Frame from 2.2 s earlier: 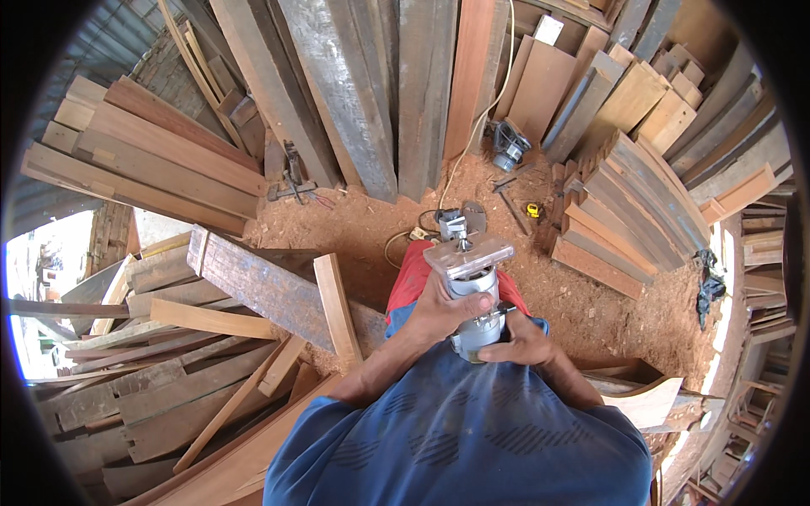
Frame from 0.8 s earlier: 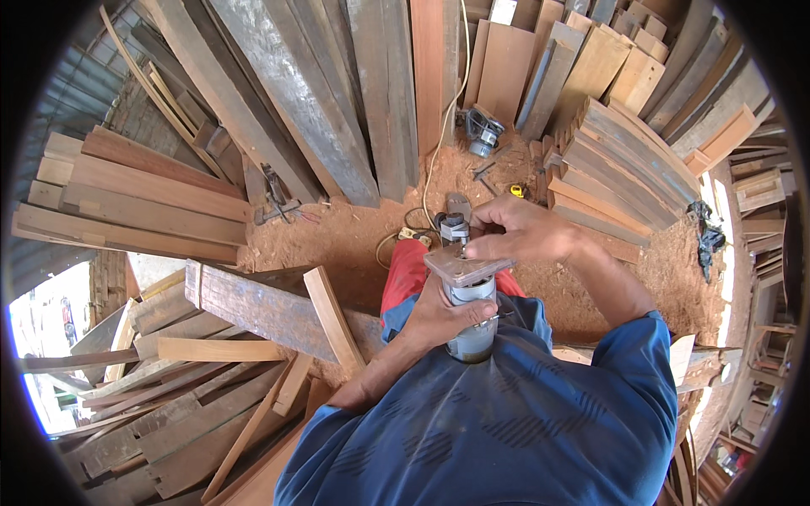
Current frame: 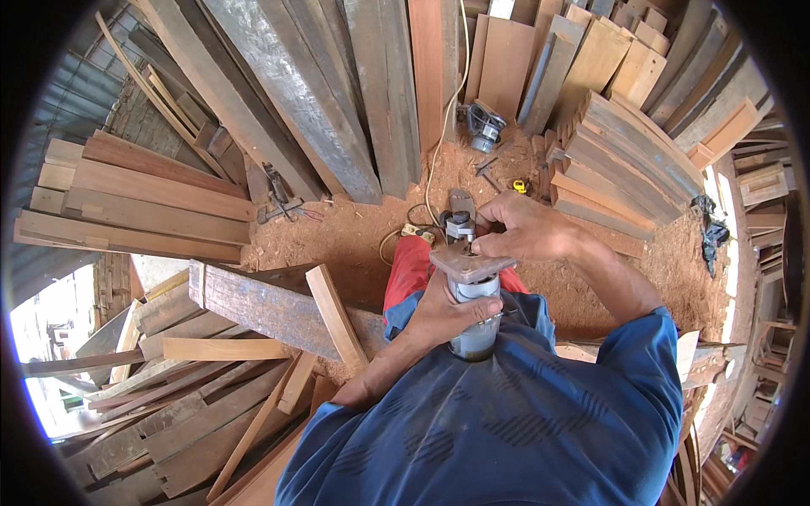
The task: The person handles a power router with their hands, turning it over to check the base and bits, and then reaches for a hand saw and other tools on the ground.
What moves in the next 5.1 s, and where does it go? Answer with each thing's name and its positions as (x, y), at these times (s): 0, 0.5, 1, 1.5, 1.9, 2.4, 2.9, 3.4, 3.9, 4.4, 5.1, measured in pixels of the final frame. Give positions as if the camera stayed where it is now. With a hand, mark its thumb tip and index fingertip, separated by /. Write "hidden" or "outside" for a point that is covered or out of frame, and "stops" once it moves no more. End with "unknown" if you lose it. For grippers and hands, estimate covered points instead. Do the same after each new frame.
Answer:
left hand: (499, 307)/(482, 261) (502, 305)/(486, 263) (505, 298)/(488, 259) (506, 292)/(485, 245) (493, 296)/(477, 248) (506, 299)/(481, 246) (507, 298)/(477, 246) (496, 307)/(478, 245) stops
right hand: (481, 251)/(489, 246) (487, 250)/(493, 245) (495, 231)/(495, 227) (530, 253)/(529, 252) (514, 305)/(503, 291) (515, 293)/(507, 296) (515, 286)/(515, 305) (508, 305)/(505, 287) (507, 307)/(504, 286) (509, 303)/(506, 285) (515, 283)/(517, 304)

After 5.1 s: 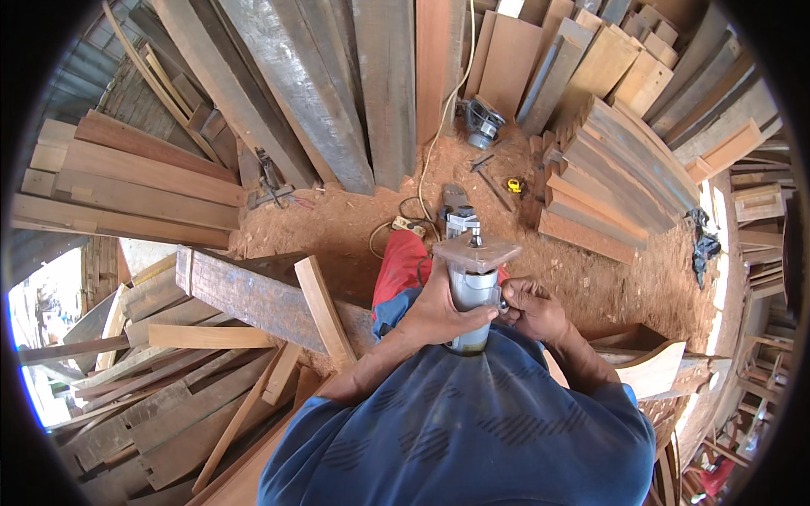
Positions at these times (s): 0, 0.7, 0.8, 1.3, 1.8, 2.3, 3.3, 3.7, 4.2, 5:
silver trim router with clear base plate: (473, 288) (455, 285) (454, 285) (454, 286) (454, 288) (449, 285) (449, 284) (452, 291) (443, 281) (456, 290)
left hand: (492, 311)/(469, 246) (467, 298)/(466, 257) (464, 297)/(466, 257) (463, 305)/(465, 259) (463, 309)/(464, 257) (457, 302)/(462, 258) (457, 306)/(456, 257) (463, 315)/(462, 265) (430, 289)/(446, 265) (460, 302)/(470, 268)
right hand: (509, 287)/(509, 308) (483, 308)/(487, 284) (481, 307)/(485, 284) (487, 312)/(485, 289) (488, 311)/(487, 293) (482, 301)/(482, 286) (481, 290)/(492, 307) (478, 292)/(485, 316) (469, 303)/(470, 283) (489, 303)/(488, 294)

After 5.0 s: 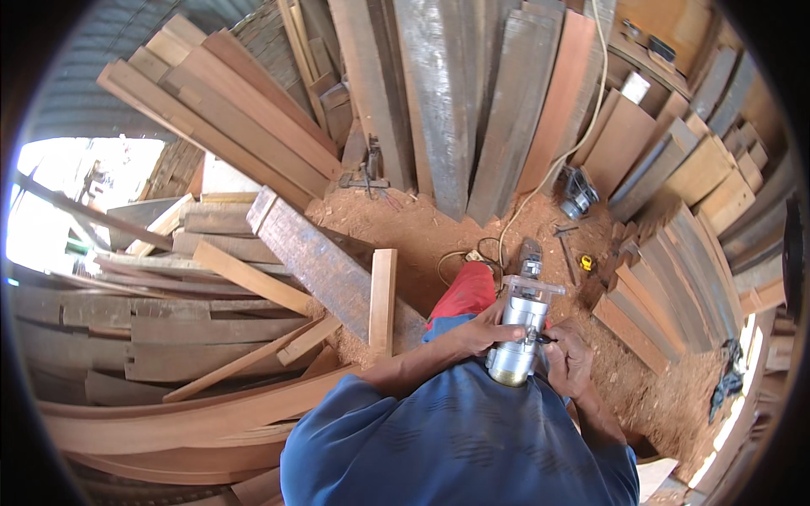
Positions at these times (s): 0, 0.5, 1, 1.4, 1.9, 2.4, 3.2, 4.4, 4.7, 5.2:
right hand: (545, 346)/(547, 338) (545, 340)/(549, 330) (546, 344)/(548, 340) (549, 344)/(549, 343) (547, 344)/(550, 343) (552, 344)/(551, 349) (546, 346)/(541, 357) (550, 333)/(550, 340) (550, 337)/(551, 352) (551, 336)/(549, 352)

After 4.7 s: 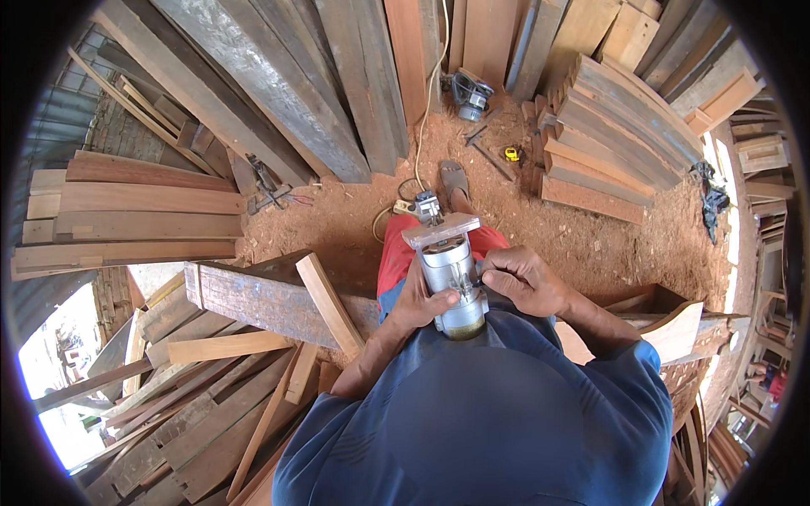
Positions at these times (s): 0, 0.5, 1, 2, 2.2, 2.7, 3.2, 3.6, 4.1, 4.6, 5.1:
silver trim router with clear base plate: (451, 271) (452, 272) (454, 273) (463, 276) (460, 272) (462, 273) (458, 269) (373, 212) (368, 202) (342, 220) (324, 224)
left hand: (462, 296)/(460, 245) (454, 293)/(457, 243) (449, 282)/(464, 251) (468, 290)/(470, 239) (460, 289)/(466, 246) (467, 299)/(471, 249) (462, 289)/(465, 241) (367, 218)/(387, 196) (363, 198)/(374, 197) (340, 212)/(343, 219) (316, 217)/(333, 222)
right hand: (485, 276)/(497, 288) (486, 274)/(496, 288) (485, 280)/(501, 293) (501, 281)/(509, 296) (494, 280)/(505, 294) (495, 282)/(508, 300) (493, 272)/(502, 291) (419, 132)/(426, 140) (324, 168)/(331, 167) (324, 192)/(332, 191) (335, 186)/(345, 185)

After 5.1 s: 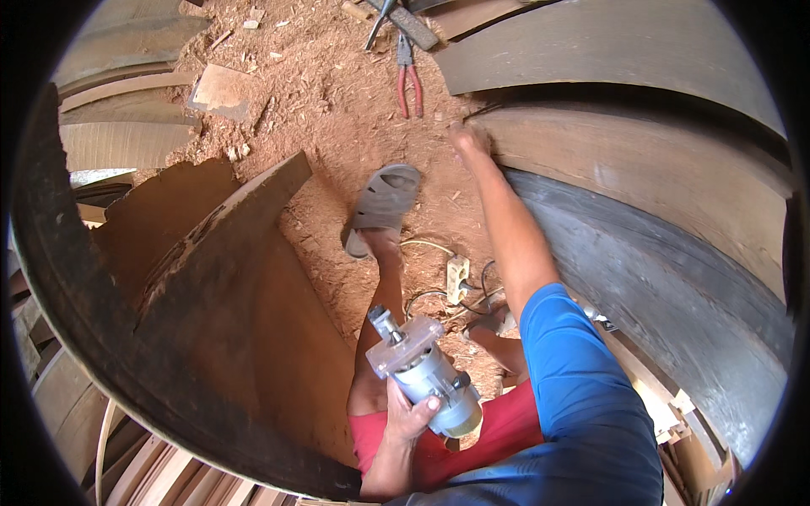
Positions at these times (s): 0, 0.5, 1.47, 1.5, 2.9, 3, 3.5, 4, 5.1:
hand saw with dark handle: hidden hidden (450, 136) (447, 137) outside outside outside (471, 3) outside
left hand: (439, 399)/(426, 352) (436, 398)/(427, 354) (427, 403)/(417, 349) (428, 403)/(418, 349) (415, 427)/(429, 354) (414, 425)/(429, 354) (419, 419)/(430, 351) stops
right hand: (455, 122)/(461, 137) (458, 122)/(467, 132) (466, 120)/(469, 128) (463, 124)/(466, 132) outside/(506, 14) outside outside (470, 54)/(478, 59) unknown

